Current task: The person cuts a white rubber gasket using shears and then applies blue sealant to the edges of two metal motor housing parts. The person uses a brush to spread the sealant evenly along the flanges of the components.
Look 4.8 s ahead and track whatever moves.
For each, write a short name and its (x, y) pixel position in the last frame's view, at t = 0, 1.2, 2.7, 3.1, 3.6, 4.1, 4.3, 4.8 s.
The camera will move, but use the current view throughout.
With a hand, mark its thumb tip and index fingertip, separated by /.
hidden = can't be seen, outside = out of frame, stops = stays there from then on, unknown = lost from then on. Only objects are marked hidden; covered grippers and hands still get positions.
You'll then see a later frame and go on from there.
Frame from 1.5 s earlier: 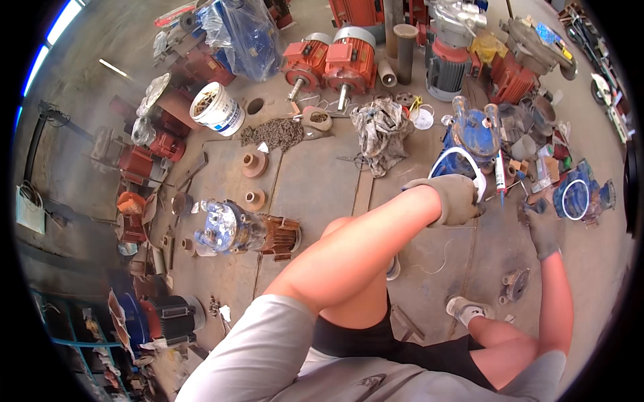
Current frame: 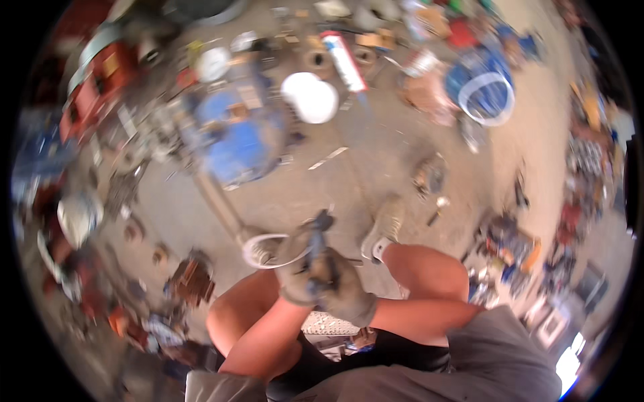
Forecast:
white rubber gasket ring: (275, 251) (172, 385) (96, 338) (115, 355) (115, 349) (109, 346) (105, 343) (52, 302)
black-handled scraper coated in blue sealant: hidden hidden (64, 230) (83, 215) (72, 224) (65, 227) (60, 237) hidden
left hand: (315, 247)/(311, 224) (157, 366)/(170, 368) (93, 333)/(98, 336) (113, 348)/(116, 349) (112, 345)/(116, 346) (107, 341)/(111, 344) (104, 337)/(108, 340) (51, 294)/(56, 294)

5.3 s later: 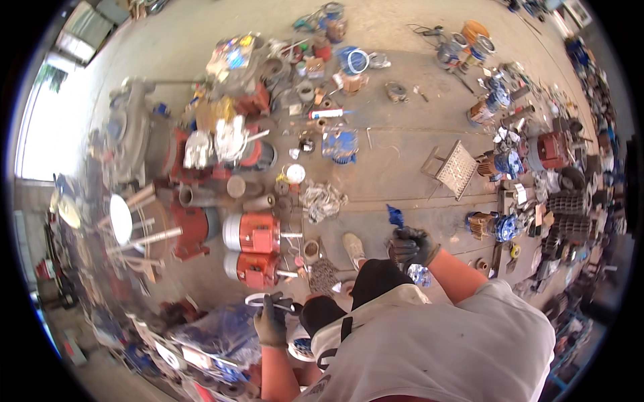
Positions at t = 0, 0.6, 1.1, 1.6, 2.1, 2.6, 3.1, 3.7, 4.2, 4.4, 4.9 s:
white rubber gasket ring: (268, 301) (357, 78) outside outside outside (421, 4) (423, 40) (401, 41) (391, 54) (391, 58) (387, 68)
black-handled scraper coated in blue sealant: (399, 223) (489, 132) (502, 50) (467, 7) outside outside (403, 36) (376, 34) (380, 31) (381, 35) (376, 59)
left hand: (268, 299)/(279, 296) (344, 70)/(364, 63) outside outside outside outside (416, 35)/(403, 36) (394, 34)/(388, 34) (389, 36)/(387, 38) (389, 43)/(386, 44) (384, 61)/(383, 63)
right hand: (405, 228)/(401, 236) (484, 149)/(481, 140) (503, 63)/(497, 54) (474, 14)/(469, 11) outside outside (410, 36)/(407, 41) (393, 38)/(394, 45) (394, 18)/(397, 27) (385, 20)/(386, 27) (376, 35)/(371, 36)

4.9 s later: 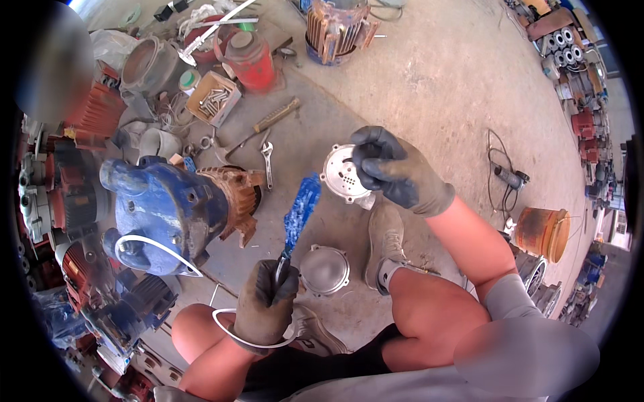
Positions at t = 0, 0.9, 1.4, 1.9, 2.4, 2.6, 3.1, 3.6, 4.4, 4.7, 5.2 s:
white rubber gasket ring: (257, 327) (253, 325) (249, 332) (252, 340) (249, 340) (246, 337) (243, 338) (243, 335) stops
black-handled scraper coated in blue sealant: (293, 236) (308, 242) (300, 250) (306, 271) (299, 269) (300, 268) (301, 268) (299, 265) (307, 266) (310, 270) (303, 265)
left hand: (295, 277)/(289, 274) (296, 286)/(290, 280) (290, 288)/(285, 283) (284, 309)/(279, 300) (282, 308)/(274, 299) (280, 308)/(273, 298) (280, 306)/(276, 296) (279, 301)/(273, 293) (284, 304)/(280, 293) (290, 306)/(285, 294) (285, 301)/(279, 293)
right hand: (373, 162)/(358, 142) (391, 171)/(379, 199) (378, 123)/(370, 153) (346, 127)/(346, 144) (327, 151)/(336, 160) (331, 156)/(338, 166) (330, 147)/(336, 153) (361, 190)/(359, 183) (374, 168)/(371, 159) (369, 184)/(374, 178) (366, 193)/(375, 194)

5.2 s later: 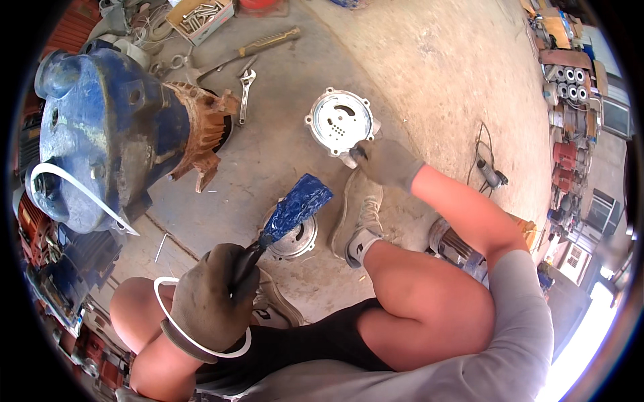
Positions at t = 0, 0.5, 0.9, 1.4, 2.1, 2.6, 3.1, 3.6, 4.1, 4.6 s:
white rubber gasket ring: (202, 318) (208, 309) (195, 311) (202, 295) (214, 299) (194, 307) (201, 300) (204, 303) stops
black-handled scraper coated in blue sealant: (277, 227) (275, 221) (276, 224) (267, 216) (276, 222) (279, 229) (282, 221) (281, 225) (261, 223) (268, 219)
left hand: (250, 274)/(242, 263) (245, 272)/(241, 261) (248, 271)/(245, 262) (242, 263)/(237, 251) (242, 288)/(245, 270) (247, 277)/(242, 261) (248, 268)/(242, 254) (245, 272)/(244, 259) (236, 270)/(233, 260) (242, 267)/(237, 255)
right hand: (357, 149)/(364, 152) (375, 199)/(370, 204) (379, 188)/(368, 200) (397, 98)/(384, 109) (356, 76)/(338, 90) (380, 86)/(371, 89) (366, 109)/(356, 102) (349, 152)/(347, 150) (342, 136)/(330, 126) (361, 157)/(345, 145)

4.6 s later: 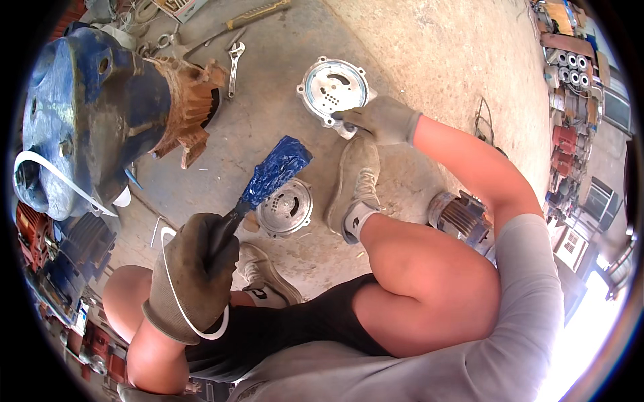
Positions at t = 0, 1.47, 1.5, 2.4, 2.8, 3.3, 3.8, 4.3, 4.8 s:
white rubber gasket ring: (194, 283) (197, 274) (198, 273) (180, 284) (184, 279) (185, 285) (187, 285) (181, 291) (191, 272)
black-handled scraper coated in blue sealant: (257, 192) (252, 188) (253, 188) (244, 184) (244, 182) (245, 188) (243, 188) (237, 189) (247, 180)
left hand: (230, 245)/(224, 232) (225, 235)/(222, 226) (225, 235)/(222, 226) (221, 239)/(217, 226) (219, 237)/(213, 224) (222, 244)/(215, 230) (219, 246)/(210, 232) (216, 245)/(206, 231) (220, 236)/(214, 222)
right hand: (357, 128)/(341, 116) (350, 186)/(336, 176) (350, 187)/(337, 176) (366, 103)/(365, 111) (337, 70)/(324, 77) (370, 60)/(360, 61) (320, 66)/(318, 67) (369, 88)/(361, 80) (369, 95)/(365, 85)

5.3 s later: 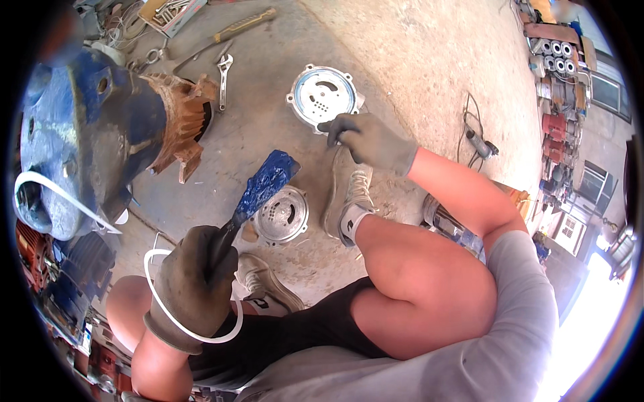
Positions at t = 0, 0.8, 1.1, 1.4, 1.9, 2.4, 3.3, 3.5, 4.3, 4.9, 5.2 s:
white rubber gasket ring: (193, 295) (190, 319) (221, 329) (277, 315) (252, 383) outside (190, 315) (194, 309) (198, 315) (205, 321) (205, 319)
black-handled scraper coated in blue sealant: (252, 202) (250, 228) (327, 248) (415, 235) (344, 250) (306, 304) (222, 236) (237, 232) (255, 262) (261, 265) (262, 266)
left hand: (228, 255)/(221, 242) (229, 277)/(220, 265) (291, 291)/(278, 270) (363, 289)/(339, 258) (312, 322)/(294, 286) (285, 354)/(277, 338) (221, 275)/(217, 259) (227, 270)/(223, 254) (230, 285)/(226, 277) (235, 291)/(234, 283) (234, 290)/(235, 282)
right hand: (344, 139)/(338, 143) (359, 161)/(348, 151) (553, 217)/(531, 169) unknown

